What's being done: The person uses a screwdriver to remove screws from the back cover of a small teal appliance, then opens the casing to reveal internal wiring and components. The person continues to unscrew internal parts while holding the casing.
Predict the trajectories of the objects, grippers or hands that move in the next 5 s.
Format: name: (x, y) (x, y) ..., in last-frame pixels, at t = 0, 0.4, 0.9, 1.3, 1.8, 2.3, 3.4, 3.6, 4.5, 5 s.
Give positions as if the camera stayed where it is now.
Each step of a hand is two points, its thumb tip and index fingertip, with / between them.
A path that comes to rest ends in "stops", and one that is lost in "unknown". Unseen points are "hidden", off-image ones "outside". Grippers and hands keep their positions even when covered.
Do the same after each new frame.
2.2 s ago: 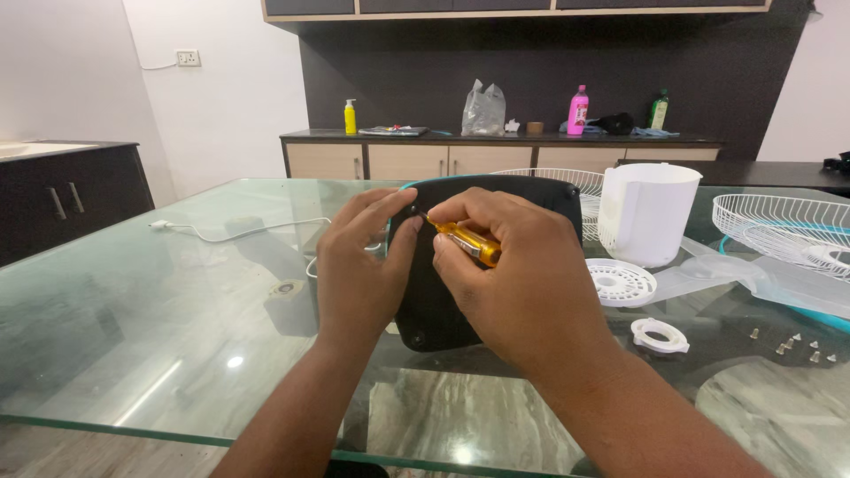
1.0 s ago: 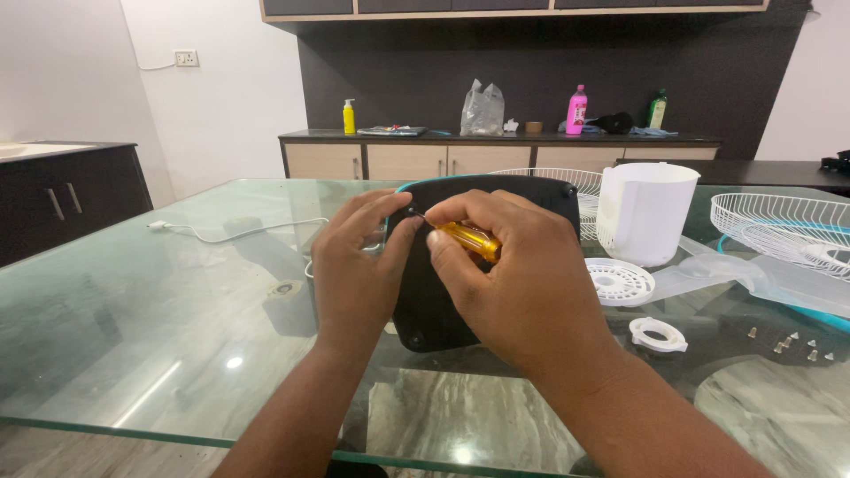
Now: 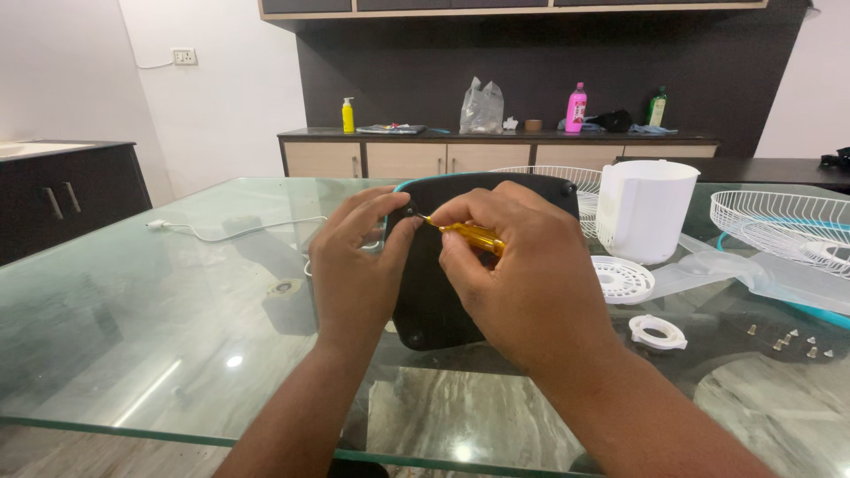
yellow screwdriver: (467, 234) (469, 232) (463, 237) (468, 233) (544, 187) (521, 217) (595, 271) (598, 268) (635, 262) (822, 305)
black and teal fan base: (458, 262) (457, 261) (457, 262) (457, 261) (483, 256) stops
black rubber foot with screw: (410, 210) (410, 210) (410, 210) (412, 209) (412, 204) (480, 239) (578, 301) (583, 302) (730, 324) (789, 333)
left hand: (413, 219)/(404, 195) (417, 225)/(408, 189) (414, 220)/(407, 192) (416, 221)/(405, 195) (415, 216)/(406, 190) (480, 253)/(479, 225) (558, 303)/(564, 287) (564, 305)/(570, 290) (595, 302)/(595, 271) (582, 322)/(586, 284)
right hand: (447, 236)/(444, 221) (448, 226)/(459, 228) (445, 242)/(453, 228) (453, 239)/(461, 223) (526, 179)/(526, 158) (486, 253)/(486, 247) (567, 309)/(565, 291) (573, 310)/(569, 290) (612, 293)/(607, 287) (794, 331)/(796, 328)

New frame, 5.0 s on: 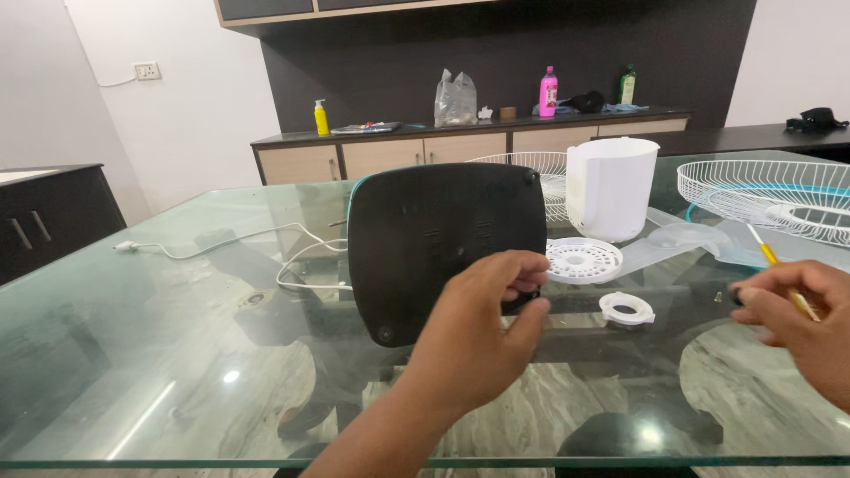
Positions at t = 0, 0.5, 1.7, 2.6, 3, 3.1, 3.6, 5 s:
yellow screwdriver: (776, 264) (828, 270) (826, 274) (739, 277) (672, 280) (645, 266) (564, 219) (559, 215)
black and teal fan base: (446, 250) (446, 250) (446, 253) (436, 254) (416, 250) (419, 252) (429, 269) (425, 266)
black rubber foot with screw: (737, 295) (798, 315) (784, 321) (791, 320) stops
left hand: (542, 306)/(544, 268) (358, 267)/(297, 222) (345, 255)/(305, 240) (345, 257)/(339, 251) (317, 250)/(302, 236) (329, 256)/(293, 231) (499, 144)/(485, 115) (503, 180)/(515, 186)
right hand: (752, 292)/(755, 289) (800, 314)/(798, 318) (801, 326)/(793, 315) (778, 314)/(800, 287) (644, 295)/(666, 245) (616, 270)/(648, 224) (557, 213)/(551, 211) (537, 206)/(529, 205)

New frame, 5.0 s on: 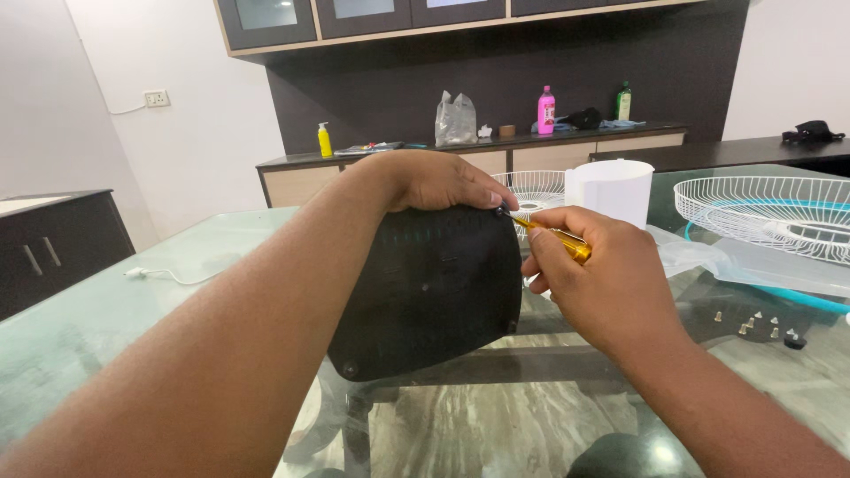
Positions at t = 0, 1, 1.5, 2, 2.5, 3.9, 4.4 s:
right hand: (533, 229)/(526, 228) (528, 233)/(525, 227) (528, 231)/(526, 226) (527, 231)/(522, 228) (531, 224)/(529, 239) (528, 219)/(539, 255) (535, 227)/(536, 219)

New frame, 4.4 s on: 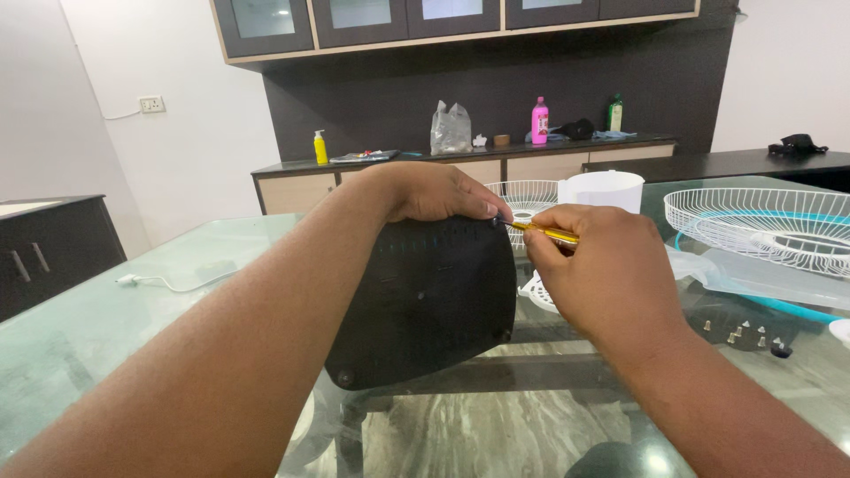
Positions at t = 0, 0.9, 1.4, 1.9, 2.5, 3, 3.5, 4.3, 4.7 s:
right hand: (531, 235)/(532, 226) (532, 227)/(525, 248) (532, 219)/(528, 250) (547, 214)/(532, 249) (585, 234)/(543, 252) (559, 240)/(525, 241) (534, 234)/(523, 254) (534, 229)/(540, 243) (529, 239)/(534, 232)

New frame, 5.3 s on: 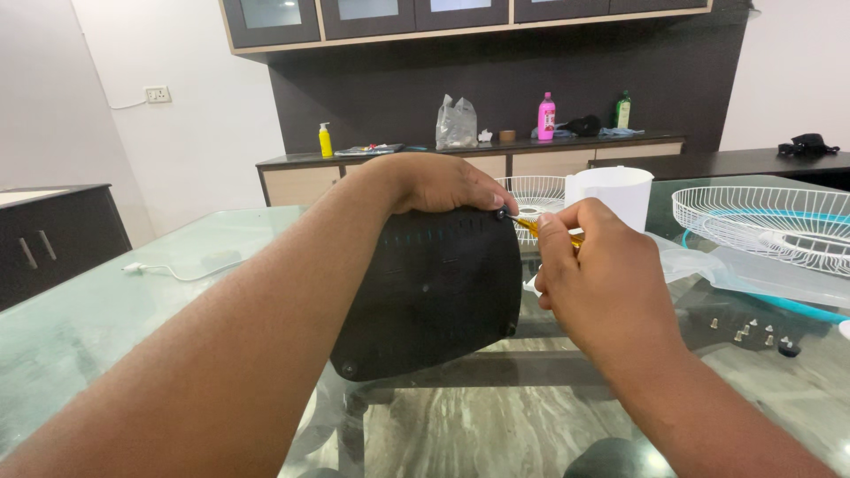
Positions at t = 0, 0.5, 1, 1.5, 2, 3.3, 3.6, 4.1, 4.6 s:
yellow screwdriver: (547, 232) (558, 241) (556, 236) (559, 250) (552, 244) (554, 242) (541, 234) (555, 241) (551, 245)
left hand: (503, 203)/(513, 214) (502, 203)/(513, 212) (503, 203)/(515, 215) (501, 208)/(517, 211) (493, 225)/(518, 216) stops
right hand: (540, 223)/(547, 244) (532, 242)/(528, 230) (540, 234)/(539, 226) (532, 235)/(540, 242) (527, 237)/(530, 222) (529, 236)/(530, 218) (546, 229)/(552, 236) (539, 246)/(546, 231) (530, 243)/(544, 231)

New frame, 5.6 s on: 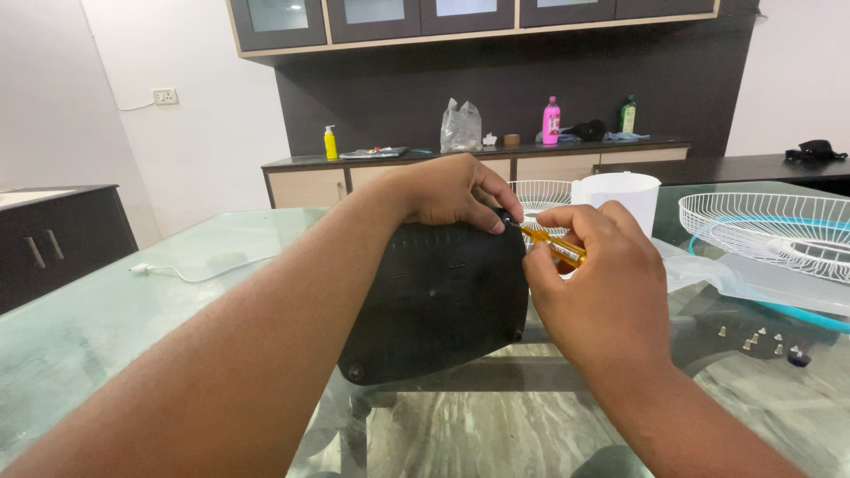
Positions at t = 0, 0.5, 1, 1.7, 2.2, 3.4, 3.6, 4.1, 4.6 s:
yellow screwdriver: (555, 244) (560, 248) (562, 255) (563, 201) (547, 192) (743, 305) (845, 322) outside outside
black rubber foot with screw: (506, 218) (506, 218) (505, 218) (500, 214) (503, 215) (701, 344) (794, 357) stops
left hand: (497, 232)/(516, 220) (498, 233)/(515, 221) (499, 234)/(513, 221) (479, 233)/(516, 215) (467, 222)/(511, 204) stops
right hand: (540, 248)/(547, 224) (539, 234)/(547, 239) (543, 247)/(544, 229) (501, 227)/(530, 222) (501, 226)/(515, 215) (685, 361)/(716, 362) (772, 376)/(793, 372) (783, 386)/(797, 396) (823, 376)/(823, 365)

